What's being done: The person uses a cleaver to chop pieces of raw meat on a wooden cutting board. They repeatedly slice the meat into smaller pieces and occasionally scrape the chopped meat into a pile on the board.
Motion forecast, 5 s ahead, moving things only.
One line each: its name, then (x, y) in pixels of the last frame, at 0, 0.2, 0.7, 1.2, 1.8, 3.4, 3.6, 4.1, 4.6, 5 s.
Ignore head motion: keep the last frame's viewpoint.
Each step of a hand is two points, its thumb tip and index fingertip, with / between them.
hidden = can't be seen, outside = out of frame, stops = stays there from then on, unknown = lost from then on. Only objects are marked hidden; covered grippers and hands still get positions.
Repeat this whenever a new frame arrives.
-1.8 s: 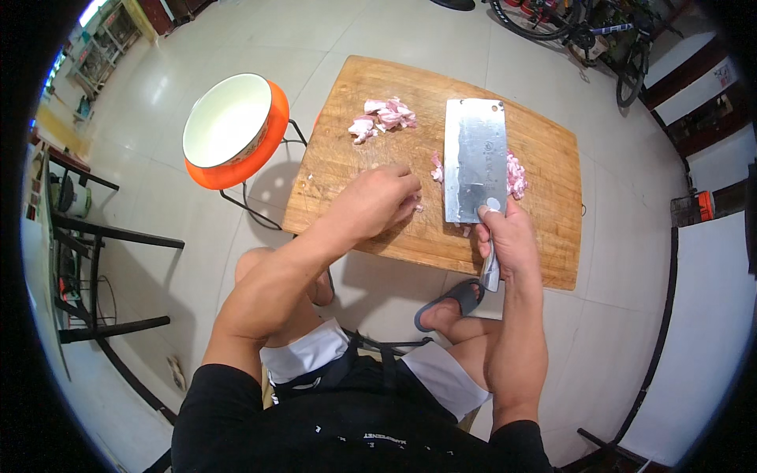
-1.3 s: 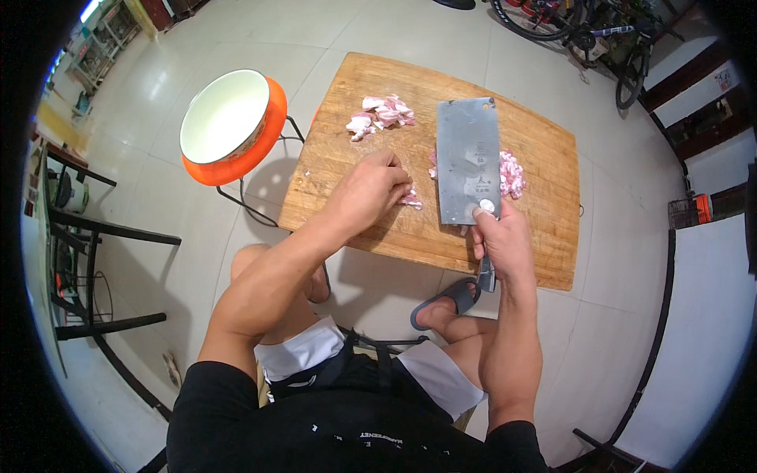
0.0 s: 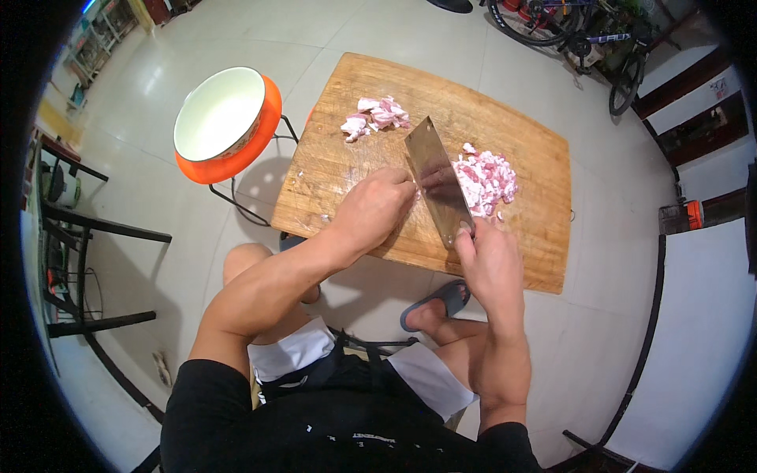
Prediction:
steel cleaver: (441, 189) (440, 197) (433, 188) (432, 197) (432, 168) (420, 171) (423, 174) (434, 168) (468, 193) (441, 212)
small bunch of raw meat strips: (415, 193) (418, 191) hidden hidden (425, 204) hidden (420, 210) hidden hidden hidden
left hand: (414, 199)/(407, 193) (412, 200)/(405, 197) (416, 199)/(410, 197) (412, 198)/(412, 198) (419, 208)/(415, 207) (414, 212)/(414, 206) (411, 213)/(411, 210) (416, 226)/(416, 221) (414, 207)/(409, 204) (412, 212)/(411, 207)
right hand: (463, 229)/(471, 240) (465, 234)/(471, 244) (454, 230)/(467, 241) (452, 242)/(466, 250) (454, 212)/(464, 226) (437, 215)/(450, 224) (445, 218)/(457, 226) (450, 207)/(457, 214) (485, 231)/(491, 235) (463, 252)/(474, 258)

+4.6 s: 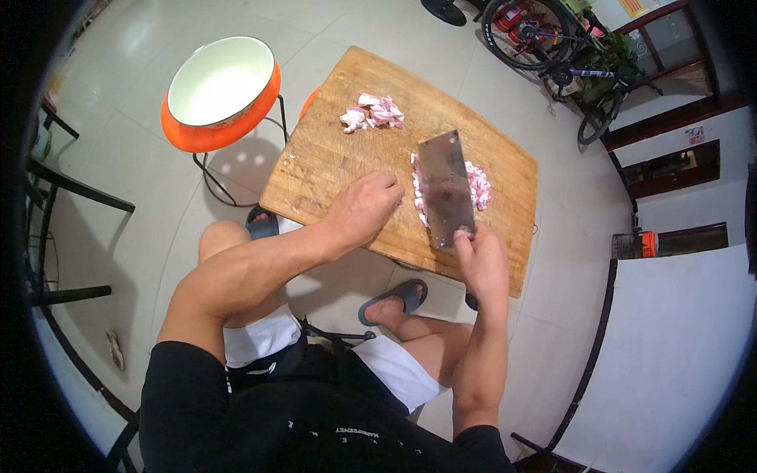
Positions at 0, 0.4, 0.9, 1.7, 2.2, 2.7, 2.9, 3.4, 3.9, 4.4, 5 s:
steel cleaver: (447, 196) (424, 210) (416, 202) (407, 167) (409, 172) (448, 191) (442, 189) (422, 203) (410, 179) (409, 169) (409, 176)
right hand: (460, 233)/(463, 237) (442, 249)/(450, 255) (430, 241)/(438, 248) (420, 211)/(430, 220) (423, 213)/(432, 222) (460, 218)/(458, 223) (455, 226)/(458, 224) (442, 241)/(447, 241) (425, 222)/(434, 229) (423, 212)/(433, 221) (423, 221)/(433, 228)

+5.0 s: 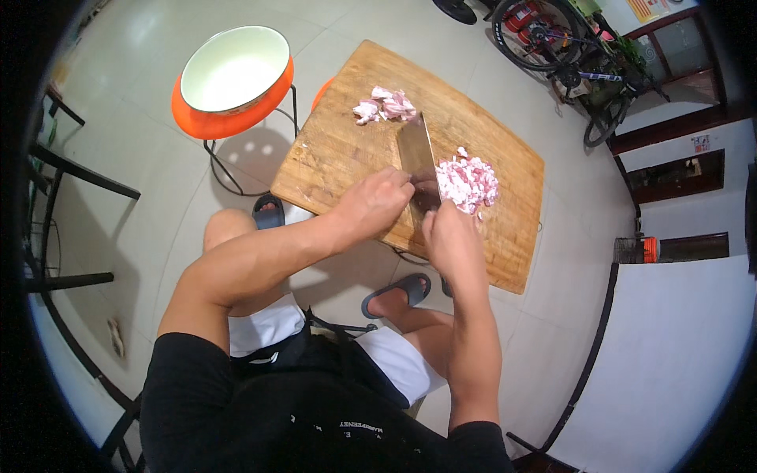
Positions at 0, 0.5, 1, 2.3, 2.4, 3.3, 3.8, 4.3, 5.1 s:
steel cleaver: (420, 170) (427, 174) (453, 185) (422, 185) (423, 191) (419, 175) (454, 181) (435, 183) (423, 159)
small bunch of raw meat strips: hidden hidden (406, 186) (409, 199) (411, 201) (413, 192) (410, 181) (409, 183) hidden
left hand: (395, 200)/(400, 196) (400, 200)/(397, 196) (396, 195)/(392, 192) (398, 197)/(397, 195) (400, 198)/(397, 196) (403, 196)/(398, 193) (407, 182)/(402, 177) (407, 186)/(402, 181) (406, 189)/(402, 185)
right hand: (432, 215)/(441, 222) (439, 204)/(442, 214) (464, 215)/(464, 222) (436, 219)/(446, 227) (436, 229)/(447, 236) (431, 214)/(440, 220) (462, 209)/(460, 215) (449, 219)/(453, 223) (438, 202)/(446, 209)

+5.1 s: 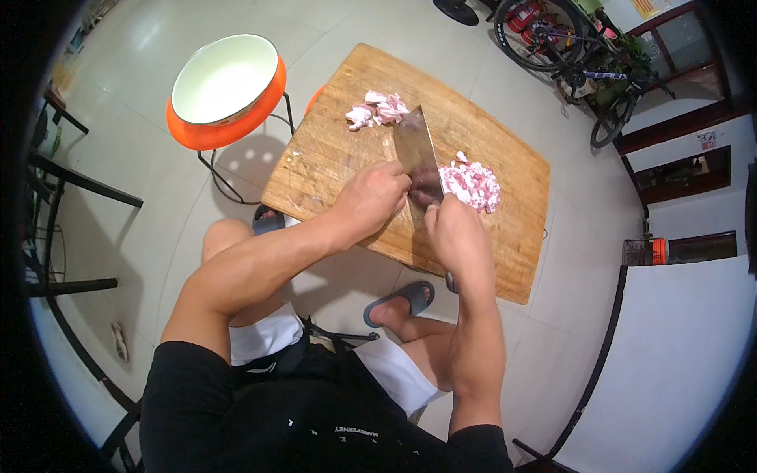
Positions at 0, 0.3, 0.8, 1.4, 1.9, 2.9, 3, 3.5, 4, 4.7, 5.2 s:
steel cleaver: (419, 164) (431, 190) (438, 178) (407, 189) (409, 182) (417, 194) (410, 182) (444, 179) (426, 192) (440, 171) (419, 192)
small bunch of raw meat strips: hidden hidden (391, 184) hidden hidden hidden hidden hidden (399, 191) (404, 194) hidden
left hand: (402, 196)/(398, 192) (401, 189)/(397, 180) (385, 193)/(384, 177) (386, 191)/(382, 186) (390, 191)/(385, 188) (393, 202)/(390, 198) (394, 206)/(392, 203) (399, 199)/(392, 195) (396, 194)/(390, 189) (402, 197)/(393, 195) (397, 200)/(392, 196)
right hand: (435, 209)/(444, 217) (445, 222)/(448, 230) (449, 215)/(453, 220) (425, 229)/(437, 236) (429, 223)/(439, 230) (434, 233)/(445, 238) (428, 225)/(440, 230) (454, 208)/(451, 217) (444, 230)/(452, 239) (448, 204)/(451, 213) (436, 232)/(446, 240)

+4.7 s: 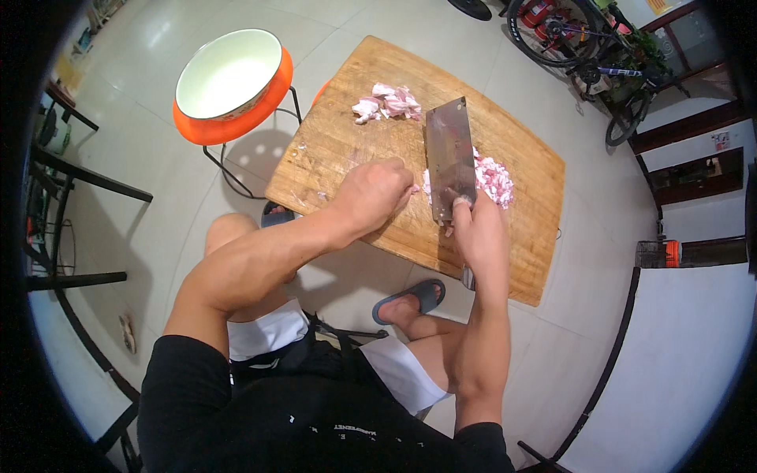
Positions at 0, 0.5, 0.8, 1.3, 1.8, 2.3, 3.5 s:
steel cleaver: (451, 166) (428, 187) (425, 162) (441, 184) (501, 183) (439, 195) (473, 184)
small bunch of raw meat strips: (367, 110) (367, 110) (367, 110) (367, 110) (367, 110) (367, 110) (381, 150)
left hand: (411, 192)/(403, 189) (407, 195)/(401, 191) (409, 197)/(403, 193) (407, 180)/(401, 176) (419, 208)/(422, 197) (401, 151)/(384, 149) (391, 145)/(383, 145)
right hand: (459, 200)/(462, 209) (446, 229)/(456, 237) (443, 208)/(452, 217) (457, 215)/(455, 223) (500, 214)/(498, 221) (453, 227)/(447, 229) (479, 214)/(472, 215)

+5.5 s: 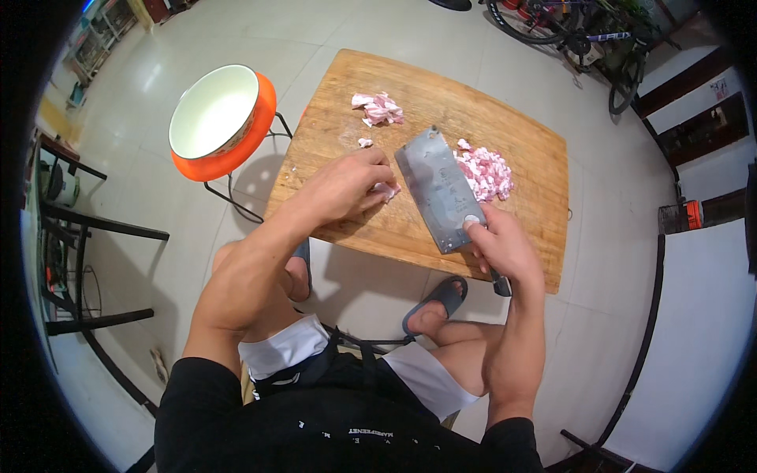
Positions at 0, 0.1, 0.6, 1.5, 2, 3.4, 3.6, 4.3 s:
steel cleaver: (441, 195) (451, 189) (493, 165) (493, 176) (465, 193) (455, 177) (445, 182) (418, 168)
pile of diced raw meat: (477, 175) (479, 175) (498, 174) (493, 171) stops
small bunch of raw meat strips: (387, 189) (387, 190) (387, 189) (389, 190) (401, 193) (410, 191) (414, 190) hidden
left hand: (384, 195)/(392, 187) (386, 195)/(390, 186) (375, 197)/(385, 186) (384, 194)/(385, 186) (401, 196)/(395, 190) (399, 202)/(410, 194) (401, 203)/(413, 191) (404, 204)/(403, 202)
right hand: (472, 225)/(468, 227) (473, 220)/(470, 223) (508, 191)/(505, 197) (511, 203)/(510, 209) (498, 222)/(495, 224) (488, 214)/(497, 215) (480, 217)/(491, 227) (451, 208)/(466, 216)

